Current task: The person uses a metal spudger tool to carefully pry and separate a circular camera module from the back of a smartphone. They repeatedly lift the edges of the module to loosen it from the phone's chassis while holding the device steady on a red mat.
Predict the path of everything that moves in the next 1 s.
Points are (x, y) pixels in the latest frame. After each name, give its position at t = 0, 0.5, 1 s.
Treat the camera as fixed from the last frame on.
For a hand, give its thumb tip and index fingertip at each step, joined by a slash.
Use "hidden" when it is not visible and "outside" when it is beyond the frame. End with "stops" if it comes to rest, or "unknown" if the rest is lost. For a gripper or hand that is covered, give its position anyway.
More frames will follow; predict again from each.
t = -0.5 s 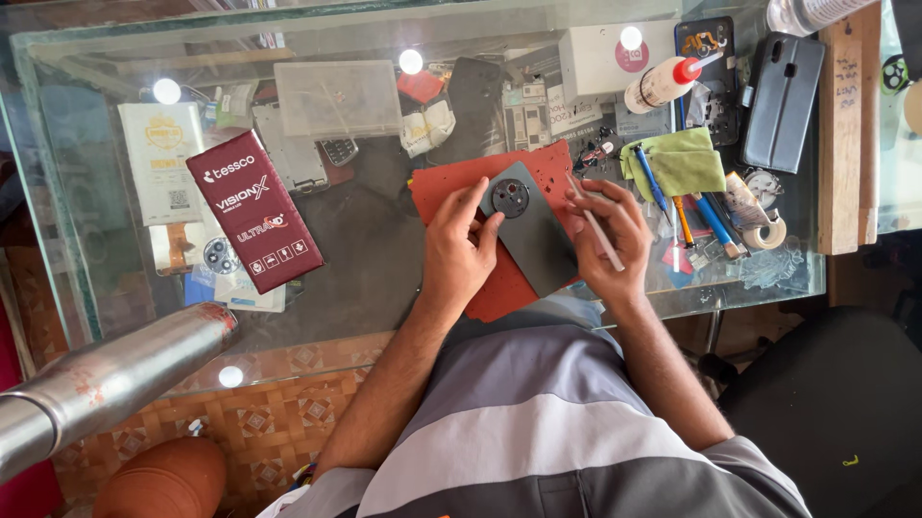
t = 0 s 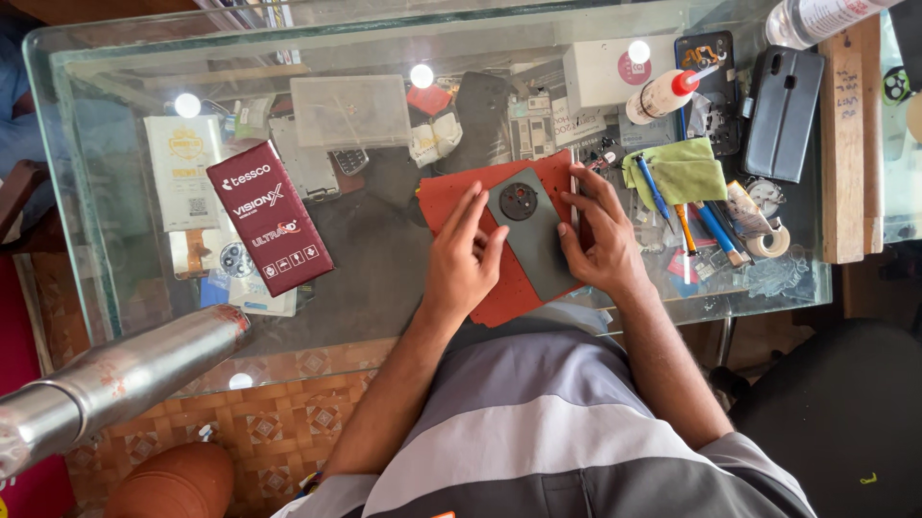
left hand: (502, 228)/(484, 192) (227, 333)/(75, 440) (185, 328)/(86, 393)

